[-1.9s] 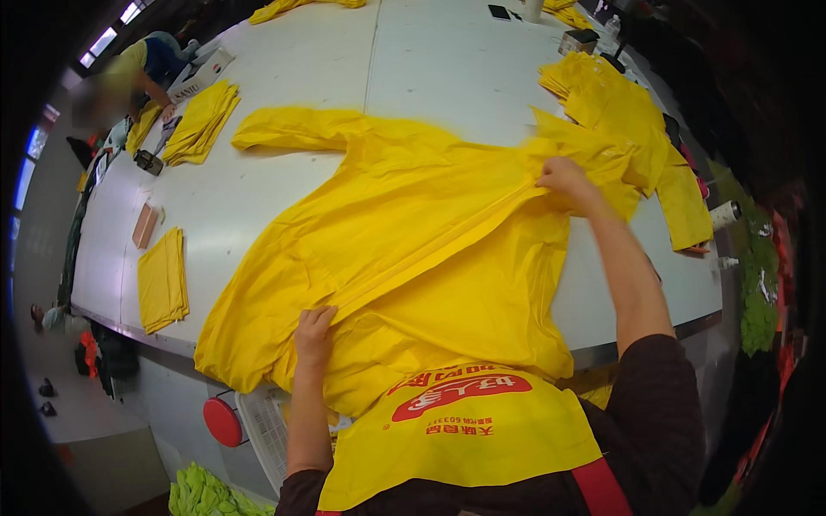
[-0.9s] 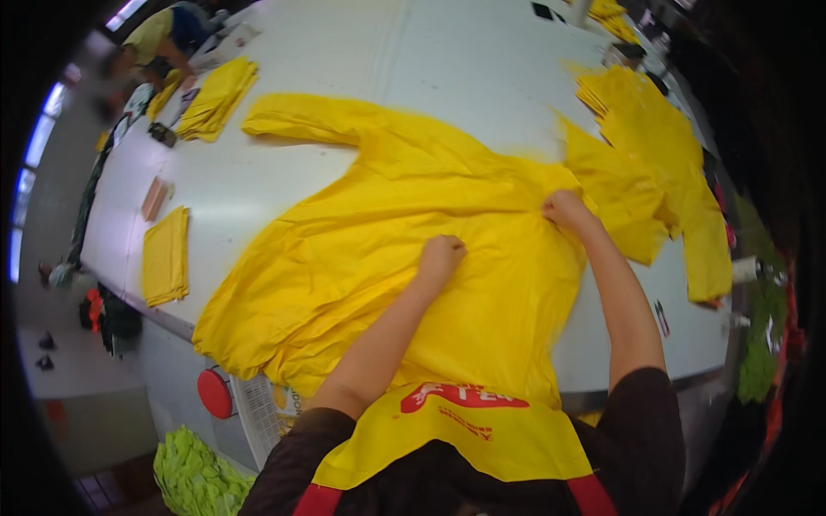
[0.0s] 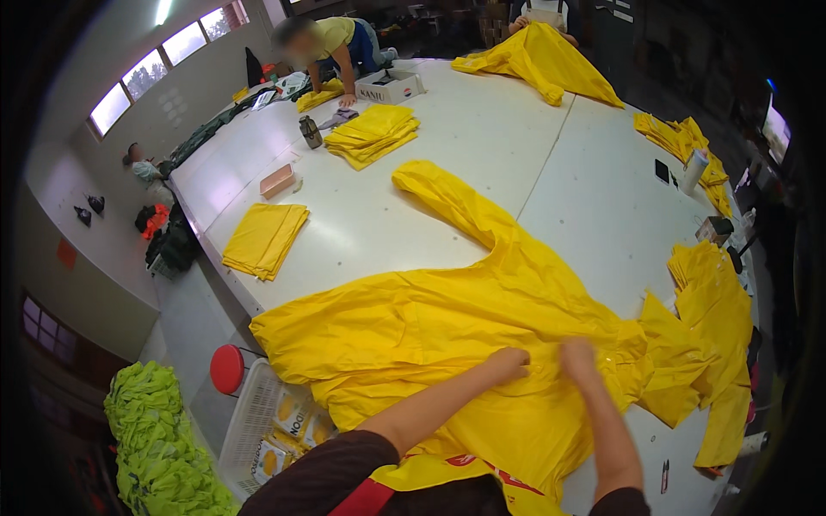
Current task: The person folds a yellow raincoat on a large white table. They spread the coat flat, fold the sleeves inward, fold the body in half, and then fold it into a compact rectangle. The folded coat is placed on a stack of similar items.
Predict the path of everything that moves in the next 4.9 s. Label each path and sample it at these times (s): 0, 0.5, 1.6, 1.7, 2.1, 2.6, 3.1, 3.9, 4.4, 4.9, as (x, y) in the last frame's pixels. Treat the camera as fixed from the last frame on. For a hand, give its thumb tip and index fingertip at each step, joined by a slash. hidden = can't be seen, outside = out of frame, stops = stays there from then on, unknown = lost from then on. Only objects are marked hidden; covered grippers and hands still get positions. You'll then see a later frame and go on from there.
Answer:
yellow raincoat: (478, 355) (446, 364) (458, 353) (458, 354) (458, 354) (455, 356) (470, 354) (489, 357) (528, 357) (461, 359)
left hand: (525, 374)/(523, 365) (386, 381)/(383, 380) (396, 372)/(396, 370) (396, 372)/(396, 371) (396, 374)/(393, 371) (399, 377)/(392, 368) (397, 373)/(390, 368) (309, 359)/(307, 353) (410, 326)/(413, 314) (321, 370)/(320, 357)
right hand: (567, 350)/(567, 351) (450, 379)/(449, 377) (473, 375)/(472, 370) (473, 375)/(473, 370) (473, 376)/(474, 370) (474, 376)/(476, 370) (477, 369)/(480, 365) (492, 373)/(500, 378) (561, 355)/(567, 359) (577, 358)/(581, 359)

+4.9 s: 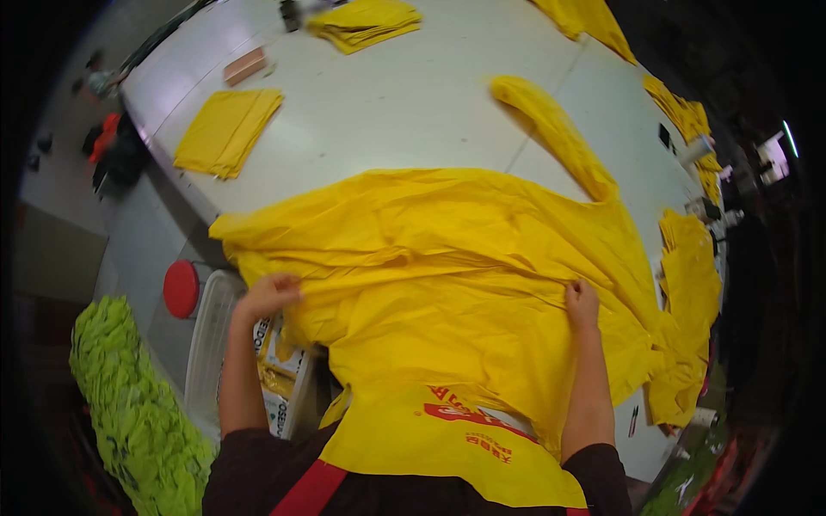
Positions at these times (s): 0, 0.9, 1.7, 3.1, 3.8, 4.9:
yellow raincoat: (458, 277) (441, 236) (409, 246) (419, 238) (417, 242) (525, 307)
left hand: (296, 294)/(291, 278) (277, 133)/(264, 122) (365, 253)/(367, 251) (386, 234)/(383, 232) (387, 237)/(384, 235) (474, 278)/(476, 262)
right hand: (569, 286)/(572, 287) (394, 255)/(392, 251) (395, 243)/(399, 234) (395, 234)/(402, 232) (395, 236)/(400, 234) (614, 382)/(610, 382)

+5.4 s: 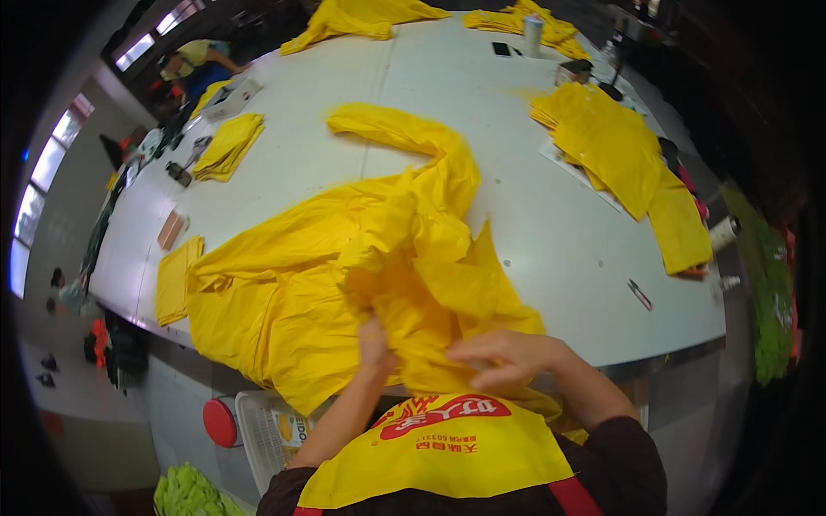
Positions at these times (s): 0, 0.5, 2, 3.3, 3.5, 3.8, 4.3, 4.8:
yellow raincoat: (368, 277) (323, 343) (390, 265) (374, 281) (376, 283) (375, 287) (370, 288) (363, 291)
left hand: (384, 310)/(395, 300) (272, 459)/(241, 424) (260, 204)/(239, 195) (402, 314)/(370, 291) (351, 306)/(347, 297) (337, 323)/(351, 313) (389, 355)/(396, 347) (343, 327)/(358, 328)
right hand: (472, 367)/(453, 340) (406, 249)/(399, 238) (542, 154)/(533, 151) (463, 276)/(469, 261) (478, 264)/(478, 260) (489, 280)/(493, 263) (406, 352)/(396, 343) (392, 360)/(390, 358)

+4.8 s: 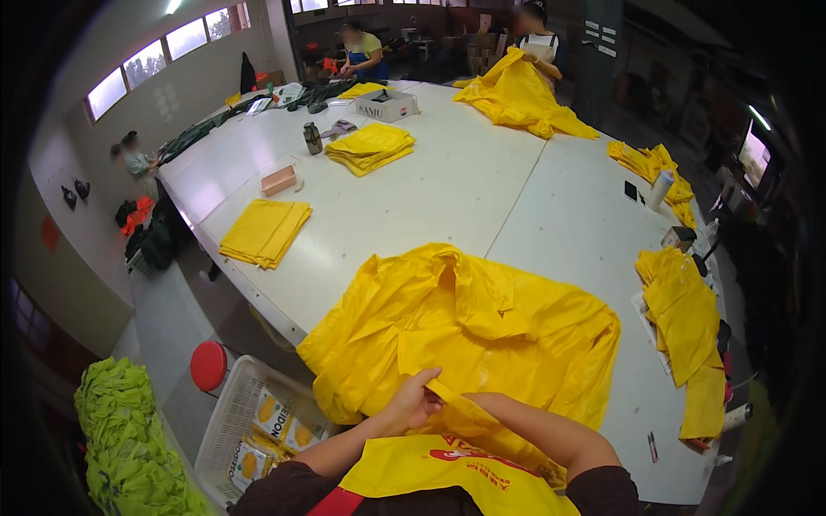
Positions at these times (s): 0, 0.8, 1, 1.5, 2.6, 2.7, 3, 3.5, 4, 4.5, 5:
left hand: (436, 369)/(445, 376) (431, 393)/(437, 362) (435, 384)/(440, 370) (393, 345)/(391, 342) (451, 425)/(454, 400) (450, 426)/(454, 403) (453, 430)/(457, 424) (438, 437)/(434, 434) (428, 394)/(426, 355) (508, 413)/(518, 393) (451, 385)/(455, 366)
right hand: (449, 416)/(444, 414) (490, 423)/(480, 423) (479, 438)/(469, 440) (468, 416)/(459, 418) (552, 369)/(564, 374) (550, 371)/(562, 375) (541, 369)/(548, 369) (524, 373)/(531, 362) (497, 416)/(516, 392) (558, 383)/(565, 377) (496, 397)/(497, 380)

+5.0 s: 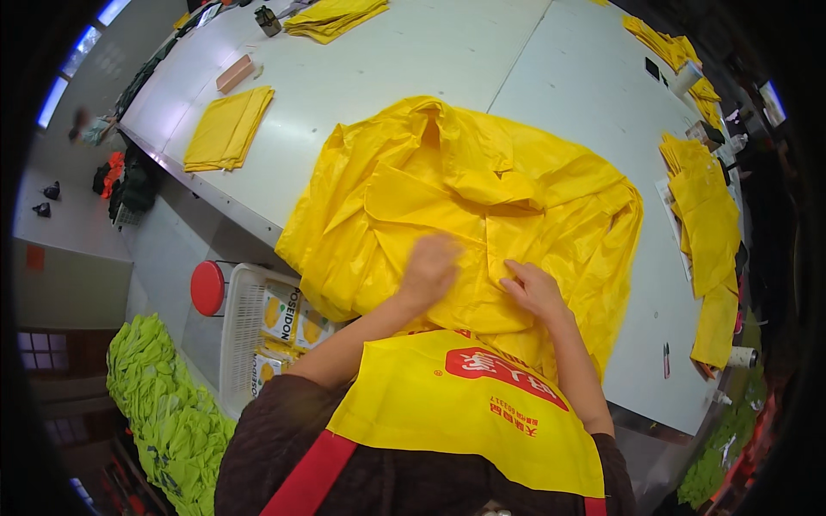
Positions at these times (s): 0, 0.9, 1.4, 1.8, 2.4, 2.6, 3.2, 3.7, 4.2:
yellow raincoat: (462, 232) (471, 231) (472, 233) (475, 236) (487, 237) (479, 236) stops
pink thread snips: (666, 361) (666, 361) (666, 361) (666, 361) (662, 352) (658, 294) (594, 258) (519, 222) (517, 224)
left hand: (455, 270)/(459, 248) (494, 252)/(493, 226) (480, 279)/(488, 247) (481, 276)/(487, 247) (490, 238)/(500, 218) (485, 235)/(498, 204) (497, 224)/(493, 211) stops
right hand: (508, 284)/(509, 262) (523, 240)/(524, 219) (499, 285)/(501, 260) (576, 236)/(579, 227) (660, 355)/(663, 354) (645, 302)/(646, 294) (521, 230)/(523, 243) (519, 223)/(521, 238) (519, 221)/(524, 237)

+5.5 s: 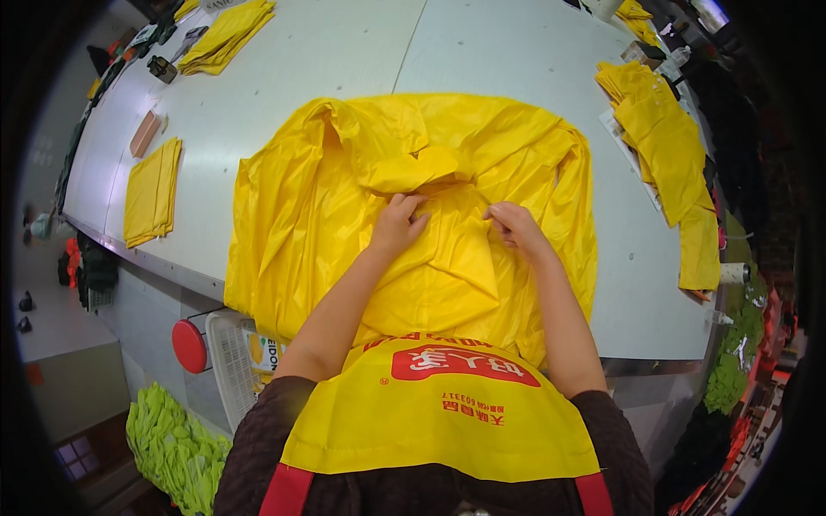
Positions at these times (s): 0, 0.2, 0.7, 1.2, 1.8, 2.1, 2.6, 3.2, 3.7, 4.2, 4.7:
pink thread snips: (489, 215) (614, 223) (630, 281) stops
left hand: (424, 216)/(423, 202) (417, 229)/(421, 215) (385, 333)/(391, 298) (383, 327)/(393, 296) (388, 302)/(386, 287) (408, 279)/(402, 260) (418, 272)/(417, 263) (409, 265)/(396, 264) (409, 251)/(403, 242) (408, 230)/(404, 222) (398, 201)/(389, 201)
right hand: (494, 208)/(489, 218) (608, 227)/(610, 225) (500, 306)/(507, 261) (452, 202)/(456, 190) (434, 316)/(435, 287) (441, 266)/(449, 262) (442, 283)/(429, 273) (437, 266)/(433, 255) (427, 255)/(428, 245) (420, 232)/(419, 221) (410, 216)/(409, 198)

